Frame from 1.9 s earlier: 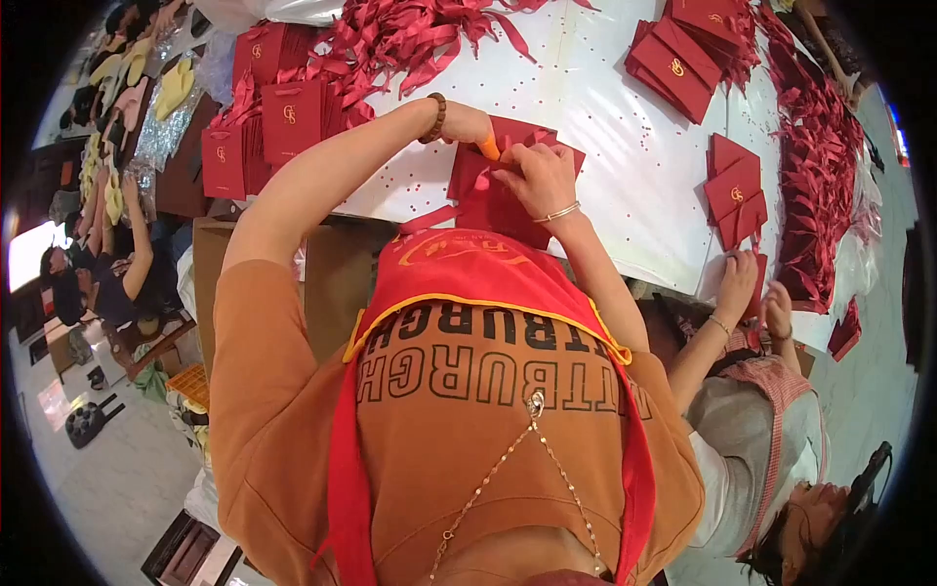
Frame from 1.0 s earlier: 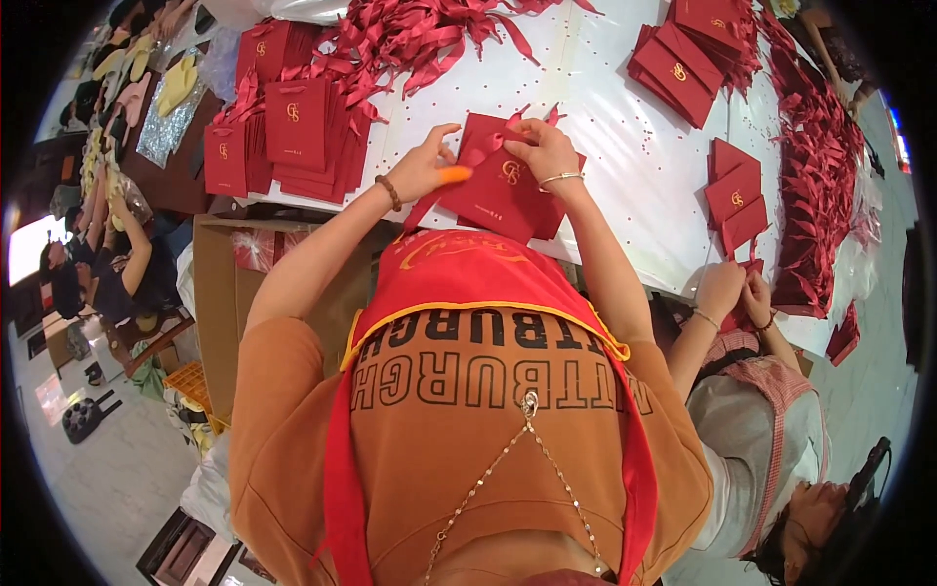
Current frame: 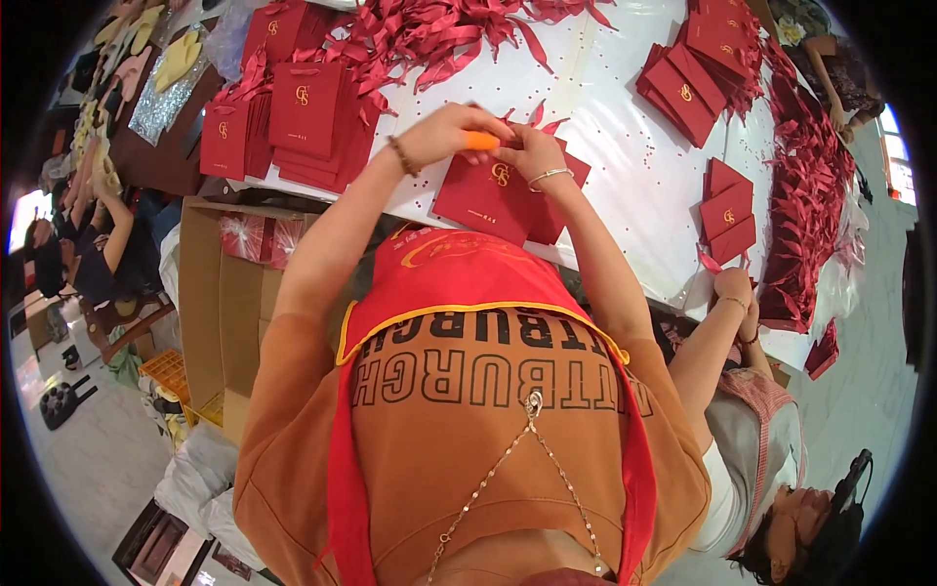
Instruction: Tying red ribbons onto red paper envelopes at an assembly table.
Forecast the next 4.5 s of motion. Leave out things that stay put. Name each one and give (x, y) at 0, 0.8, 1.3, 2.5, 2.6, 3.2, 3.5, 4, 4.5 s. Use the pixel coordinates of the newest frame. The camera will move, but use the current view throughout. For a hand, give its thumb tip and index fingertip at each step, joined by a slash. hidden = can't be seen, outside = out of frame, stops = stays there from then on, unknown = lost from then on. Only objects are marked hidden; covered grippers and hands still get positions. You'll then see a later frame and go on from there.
red satin ribbon: (490, 129) (500, 131) (471, 157) (454, 165) (454, 165) (471, 143) (456, 160) (444, 200) (452, 211)
left hand: (493, 139)/(508, 140) (493, 121)/(499, 117) (483, 117)/(485, 110) (518, 167)/(516, 162) (517, 168)/(516, 162) (514, 166)/(514, 158) (511, 169)/(512, 155) (508, 160)/(500, 154) (510, 162)/(503, 163)
right hand: (496, 150)/(502, 134) (496, 144)/(496, 138) (497, 170)/(499, 148) (534, 173)/(535, 161) (534, 173)/(535, 160) (527, 174)/(527, 164) (521, 179)/(524, 170) stops

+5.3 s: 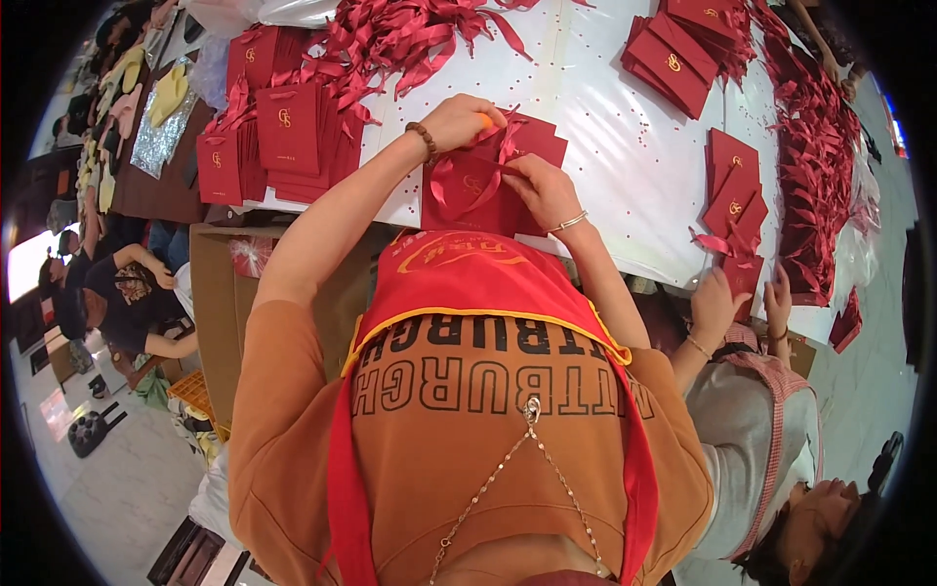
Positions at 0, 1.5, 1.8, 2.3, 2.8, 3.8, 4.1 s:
red paper gift bag with gold logo: (471, 193) (272, 126) (289, 136) (283, 127) stops
red satin ribbon: (447, 205) (284, 67) (283, 77) (283, 91) stops
red satin ribbon: hidden hidden hidden (419, 43) (453, 93) (427, 73) (333, 105)
left hand: (496, 126)/(500, 125) (286, 98)/(265, 84) (278, 103)/(272, 95) (394, 57)/(392, 45) (438, 142)/(453, 133) (405, 100)/(402, 96) (255, 68)/(253, 43)
right hand: (510, 177)/(510, 168) (453, 140)/(462, 109) (512, 142)/(512, 129) (515, 157)/(523, 136) (517, 160)/(524, 137) (507, 164)/(521, 132) (498, 176)/(505, 142)

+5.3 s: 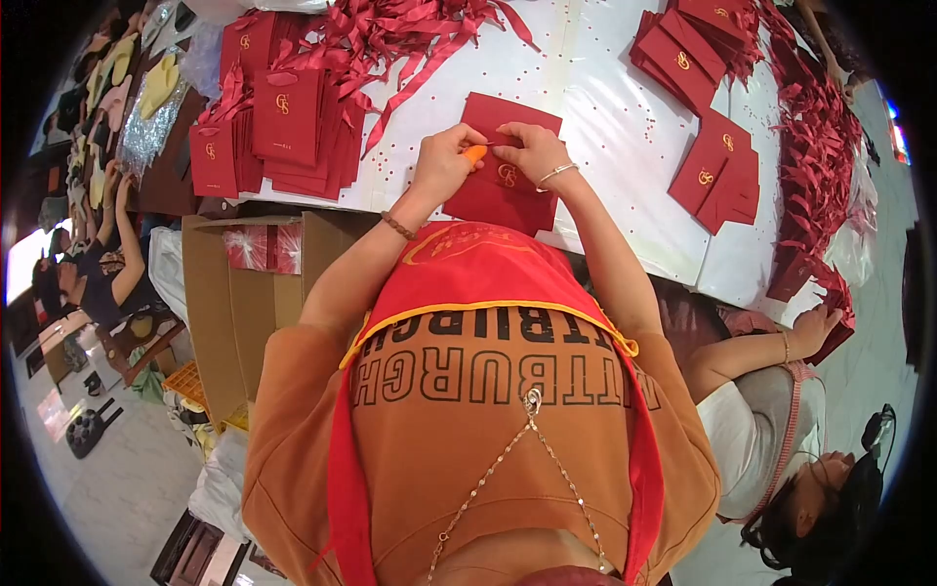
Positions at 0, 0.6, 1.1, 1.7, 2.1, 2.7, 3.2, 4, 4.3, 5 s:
red satin ribbon: (414, 182) (408, 191) (419, 187) (432, 184) (435, 180) (454, 164) (444, 168) (455, 153) (454, 158) (445, 170)
left hand: (480, 147)/(485, 143) (480, 145)/(482, 141) (486, 144)/(485, 135) (476, 145)/(469, 144) (496, 130)/(486, 135) (434, 190)/(435, 158) (407, 134)/(418, 121) (519, 156)/(516, 151) (517, 156)/(515, 150) (511, 152)/(513, 149)
right hand: (497, 149)/(498, 131) (498, 149)/(495, 131) (498, 152)/(495, 136) (493, 165)/(494, 155) (492, 166)/(495, 157) (514, 145)/(522, 132) (498, 147)/(504, 131) (527, 165)/(534, 148) stops

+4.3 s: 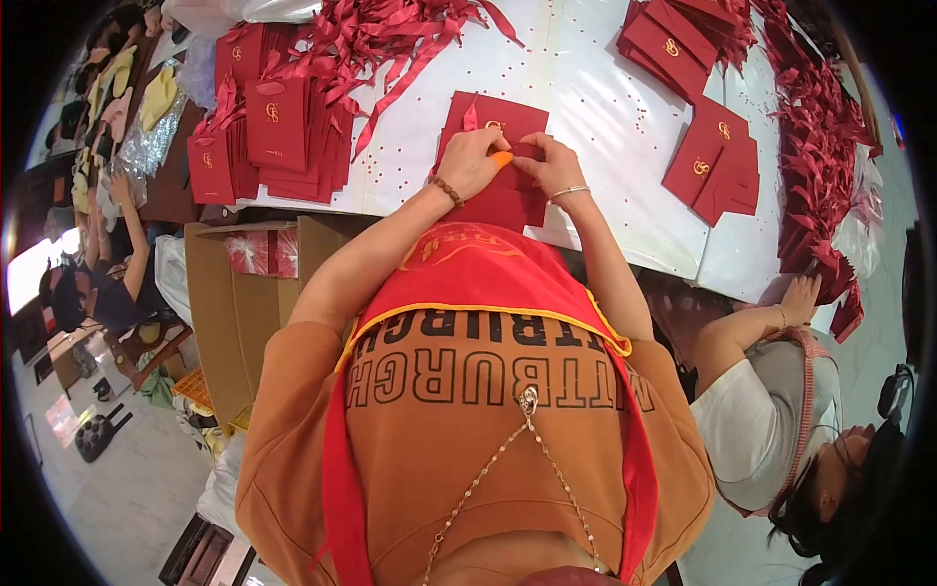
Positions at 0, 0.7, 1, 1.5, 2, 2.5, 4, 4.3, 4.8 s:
red paper gift bag with gold logo: (490, 193) (491, 194) (491, 194) (489, 200) (486, 198) (473, 189) (470, 174) (509, 165) (503, 183)
red satin ribbon: (441, 158) (433, 170) (433, 171) (434, 172) (441, 162) (429, 183) (485, 111) (507, 92) (484, 128)
red satin ribbon: (387, 103) (387, 103) (387, 103) (387, 103) (387, 103) (387, 103) (387, 103) (387, 103) (403, 78)
left hand: (503, 153)/(502, 146) (498, 149)/(500, 146) (502, 150)/(504, 147) (504, 150)/(506, 147) (506, 150)/(499, 142) (505, 154)/(498, 156) (438, 30)/(449, 29) (502, 127)/(508, 116) (397, 103)/(401, 88)
right hand: (515, 161)/(522, 144) (516, 158)/(521, 143) (518, 157)/(519, 142) (521, 160)/(522, 147) (518, 164)/(518, 151) (517, 168)/(516, 155) (527, 175)/(528, 162) (548, 146)/(543, 119) (516, 159)/(517, 157)

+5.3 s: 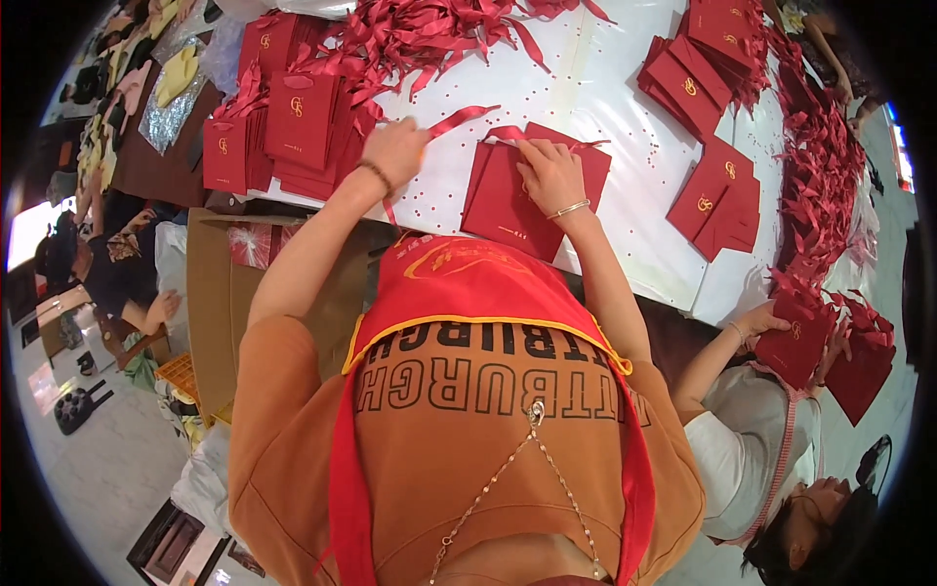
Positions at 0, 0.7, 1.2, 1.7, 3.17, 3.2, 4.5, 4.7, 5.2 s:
red paper gift bag with gold logo: (515, 202) (522, 201) (522, 205) (518, 208) (509, 214) (509, 215) (515, 195) (510, 194) (485, 200)
red satin ribbon: (507, 133) (519, 125) (515, 133) (509, 136) (514, 152) (514, 153) (527, 120) (520, 115) (478, 123)
red satin ribbon: (436, 129) (464, 183) (411, 194) (408, 194) (441, 181) (438, 180) (454, 177) (435, 163) (455, 164)
left hand: (422, 148)/(428, 139) (488, 137)/(499, 139) (505, 159)/(506, 159) (507, 164)/(506, 159) (506, 152)/(488, 150) (505, 155)/(486, 150) (424, 205)/(435, 163) (379, 181)/(384, 163) (459, 132)/(459, 130)
right hand: (525, 165)/(522, 148) (523, 168)/(525, 146) (520, 172)/(524, 152) (518, 174)/(517, 153) (515, 186)/(519, 173) (514, 187)/(518, 175) (524, 159)/(533, 133) (515, 160)/(525, 129) (480, 167)/(485, 147)

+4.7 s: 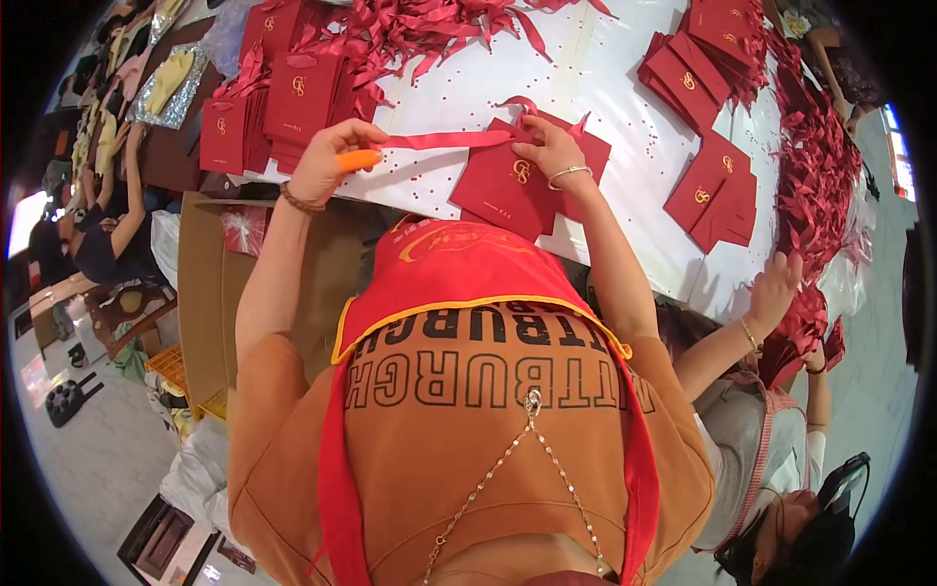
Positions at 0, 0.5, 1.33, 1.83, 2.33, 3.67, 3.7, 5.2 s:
red paper gift bag with gold logo: (508, 180) (482, 186) (495, 192) (497, 194) (497, 195) (494, 195) (495, 195) (488, 184)
red satin ribbon: (520, 103) (478, 109) (487, 108) (487, 108) (489, 107) (491, 106) (492, 106) (478, 117)
red satin ribbon: (436, 141) (456, 142) (439, 167) (440, 164) (445, 167) (455, 162) (456, 162) (476, 185)
left hand: (378, 160)/(383, 143) (460, 114)/(459, 113) (510, 162)/(508, 159) (510, 159)/(507, 158) (511, 161)/(509, 158) (521, 163)/(517, 158) (520, 162)/(515, 157) (468, 117)/(462, 117)
right hand: (514, 147)/(524, 117) (479, 152)/(484, 133) (527, 164)/(532, 148) (526, 168)/(534, 154) (527, 167)/(534, 154) (534, 167)/(535, 154) (533, 167)/(534, 154) (528, 176)/(537, 167)

